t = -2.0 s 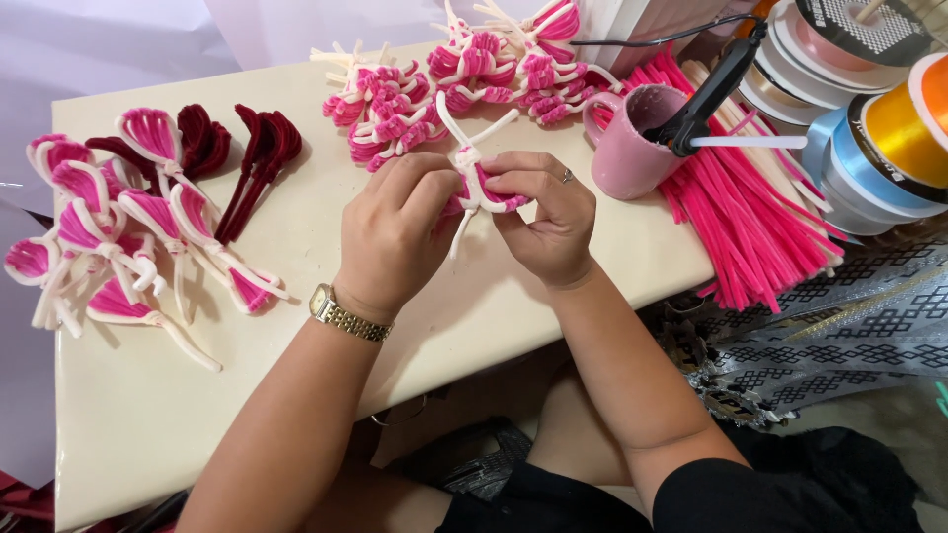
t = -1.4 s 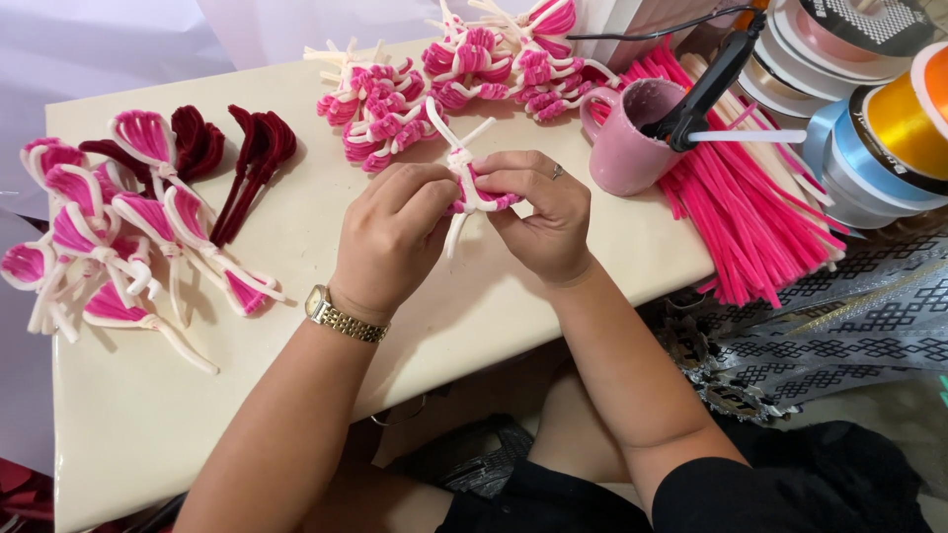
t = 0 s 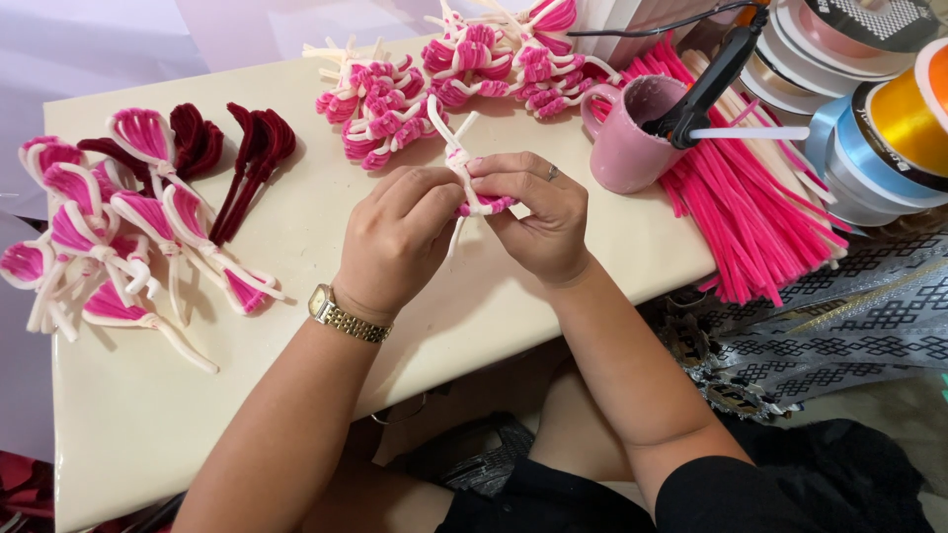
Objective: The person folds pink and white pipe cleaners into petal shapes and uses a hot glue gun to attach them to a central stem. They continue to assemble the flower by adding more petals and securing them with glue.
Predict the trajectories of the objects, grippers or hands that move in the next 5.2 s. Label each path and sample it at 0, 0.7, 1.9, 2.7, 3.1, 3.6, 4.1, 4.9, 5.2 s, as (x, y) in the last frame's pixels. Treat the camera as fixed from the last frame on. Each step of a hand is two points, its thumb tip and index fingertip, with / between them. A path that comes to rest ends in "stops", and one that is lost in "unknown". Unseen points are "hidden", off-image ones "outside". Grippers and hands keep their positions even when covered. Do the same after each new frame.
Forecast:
left hand: (452, 183)/(458, 203) (448, 180)/(457, 197) (460, 190)/(455, 192) (440, 188)/(438, 187) stops

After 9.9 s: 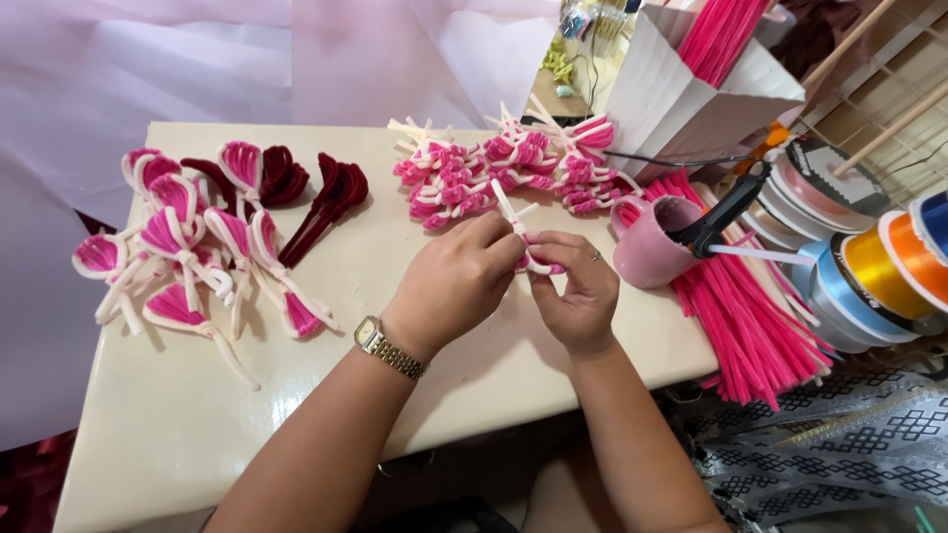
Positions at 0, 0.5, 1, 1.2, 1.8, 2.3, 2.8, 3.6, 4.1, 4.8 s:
left hand: (505, 257)/(507, 257) (508, 259)/(510, 266) (515, 249)/(514, 275) (521, 249)/(521, 272) (515, 248)/(526, 268) (519, 257)/(531, 269) (534, 269)/(528, 270) (529, 268)/(523, 269) stops
right hand: (527, 261)/(530, 252) (536, 266)/(538, 257) (547, 263)/(543, 255) (550, 264)/(545, 255) (554, 268)/(545, 261) stops

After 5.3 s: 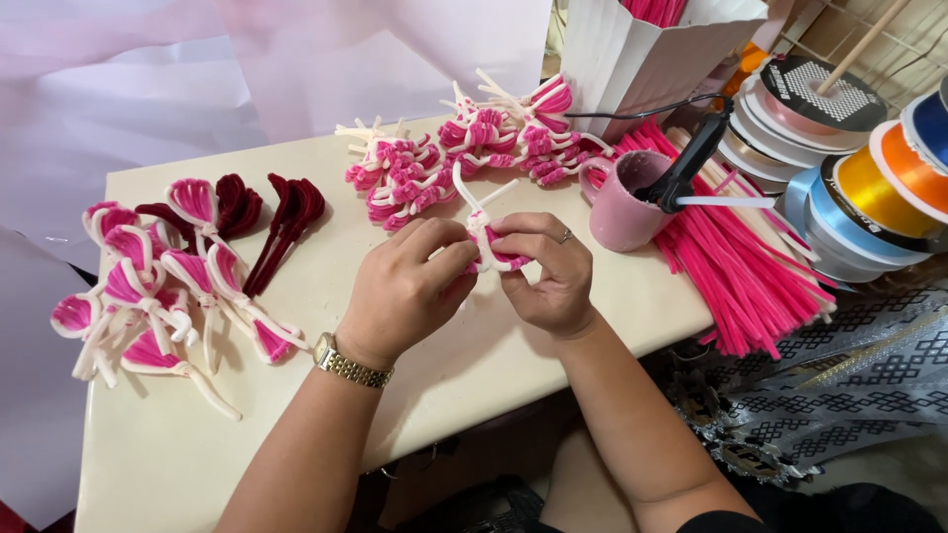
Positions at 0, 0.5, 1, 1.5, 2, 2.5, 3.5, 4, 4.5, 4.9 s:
pink and white pipe cleaner two-petal flower: (483, 244) (485, 240) (485, 243) (485, 244) (487, 244) (498, 220) (491, 225) (487, 232) (444, 232) (462, 194)
left hand: (467, 254)/(469, 260) (471, 249)/(477, 257) (470, 245)/(483, 243) (473, 246)/(485, 257) (445, 225)/(410, 213) (413, 194)/(406, 194) unknown
right hand: (503, 252)/(493, 248) (502, 253)/(496, 247) (499, 253)/(494, 246) (493, 255)/(490, 250) (500, 248)/(496, 245) (513, 224)/(513, 225) (507, 222)/(509, 217) (503, 226)/(510, 222) (457, 231)/(457, 226) (476, 200)/(476, 201)

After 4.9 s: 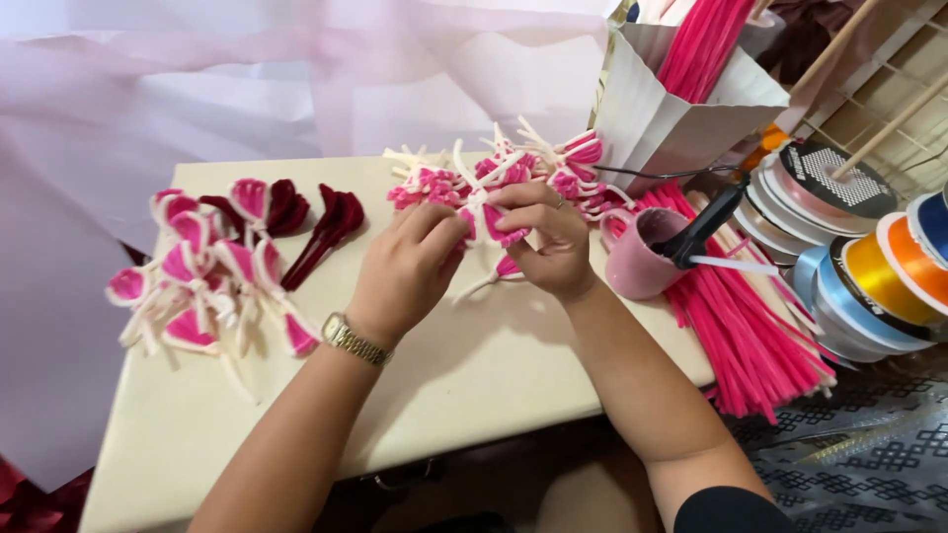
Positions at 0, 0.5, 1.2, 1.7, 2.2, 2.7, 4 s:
pink and white pipe cleaner two-petal flower: (481, 219) (463, 238) (455, 241) (451, 227) stops
left hand: (455, 237)/(465, 229) (452, 250)/(468, 249) (442, 251)/(447, 241) (448, 253)/(428, 204) (446, 247)/(423, 200) (448, 250)/(430, 207) (449, 251)/(434, 209)
right hand: (494, 227)/(494, 228) (477, 247)/(483, 247) (458, 241)/(461, 238) (460, 231)/(463, 225) stops

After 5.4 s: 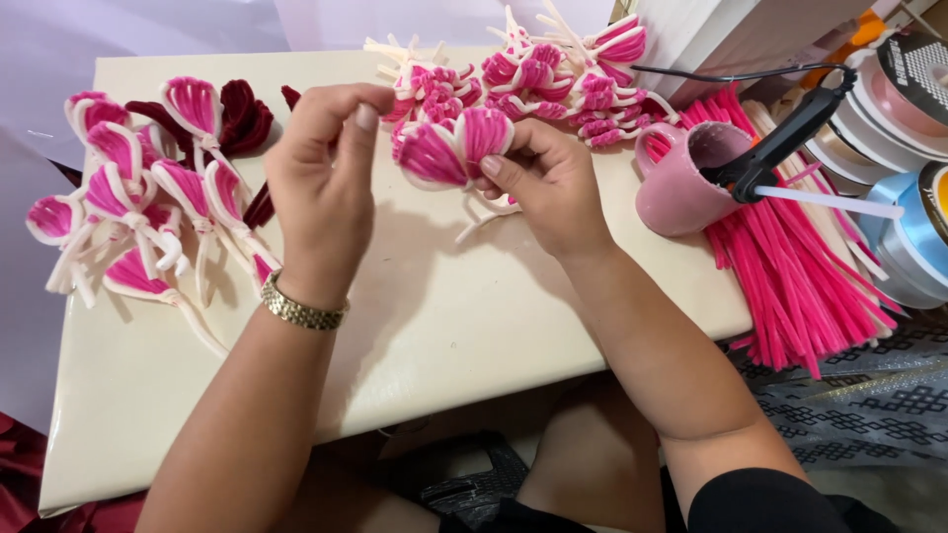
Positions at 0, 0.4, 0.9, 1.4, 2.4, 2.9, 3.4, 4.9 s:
pink and white pipe cleaner two-petal flower: (458, 150) (462, 143) (426, 126) (391, 108) (390, 98) (431, 125) (462, 141) (458, 137)
left hand: (372, 109)/(391, 98) (491, 187)/(475, 171) (431, 167)/(405, 177) (345, 114)/(365, 113) (378, 108)/(354, 126) (408, 123)/(404, 133) (430, 137)/(433, 146) (405, 134)/(422, 145)
right hand: (483, 161)/(486, 153) (492, 153)/(491, 142) (664, 92)/(647, 103) (518, 167)/(526, 163) (690, 108)/(678, 156) (464, 181)/(479, 177) (474, 160)/(457, 172) (462, 247)/(447, 249)

